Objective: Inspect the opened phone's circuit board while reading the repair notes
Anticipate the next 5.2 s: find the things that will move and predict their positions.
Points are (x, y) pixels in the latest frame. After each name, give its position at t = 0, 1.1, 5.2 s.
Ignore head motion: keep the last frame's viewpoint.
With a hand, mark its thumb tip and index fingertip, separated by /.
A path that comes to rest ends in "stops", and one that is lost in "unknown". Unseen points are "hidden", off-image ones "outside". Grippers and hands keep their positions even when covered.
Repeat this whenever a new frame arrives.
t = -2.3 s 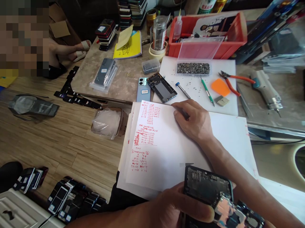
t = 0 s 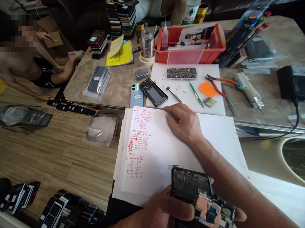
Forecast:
opened phone with circuit board: (193, 206) (191, 205) (87, 162)
white sheets with red handwritten notes: (157, 152) (157, 152) (162, 165)
left hand: (190, 216)/(217, 189) (192, 210)/(216, 181) (55, 155)/(83, 135)
right hand: (169, 114)/(162, 111) (169, 114)/(163, 111) (172, 112)/(172, 114)

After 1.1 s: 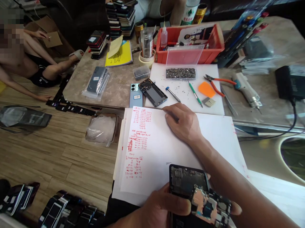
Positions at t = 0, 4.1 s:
opened phone with circuit board: (191, 204) (87, 162)
white sheets with red handwritten notes: (156, 152) (162, 164)
left hand: (191, 209)/(215, 180) (54, 155)/(83, 135)
right hand: (169, 114)/(162, 111) (172, 111)/(172, 114)

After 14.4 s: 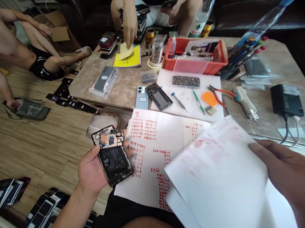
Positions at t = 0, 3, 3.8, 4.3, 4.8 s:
opened phone with circuit board: (113, 156) (114, 157) (113, 159) (111, 162) (129, 171)
white sheets with red handwritten notes: (219, 176) (279, 186) (202, 180) (172, 164) (164, 160)
left hand: (102, 146)/(117, 128) (102, 145)/(116, 128) (99, 145)/(111, 129) (96, 148)/(109, 126) (117, 156)/(135, 142)
right hand: (243, 144)/(246, 149) (250, 146)/(251, 153) (226, 145)/(226, 147) (187, 117)/(186, 120) (164, 116)/(159, 114)

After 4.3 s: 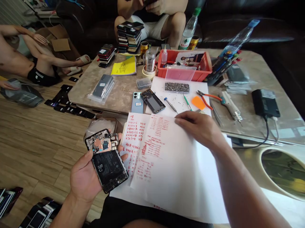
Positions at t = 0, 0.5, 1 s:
opened phone with circuit board: (107, 161) (124, 170) (146, 174)
white sheets with red handwritten notes: (164, 163) (158, 160) (154, 145)
left hand: (94, 148)/(106, 128) (113, 156)/(130, 143) (140, 158)/(151, 140)
right hand: (177, 119)/(176, 122) (157, 119)/(153, 117) (160, 161)/(158, 145)

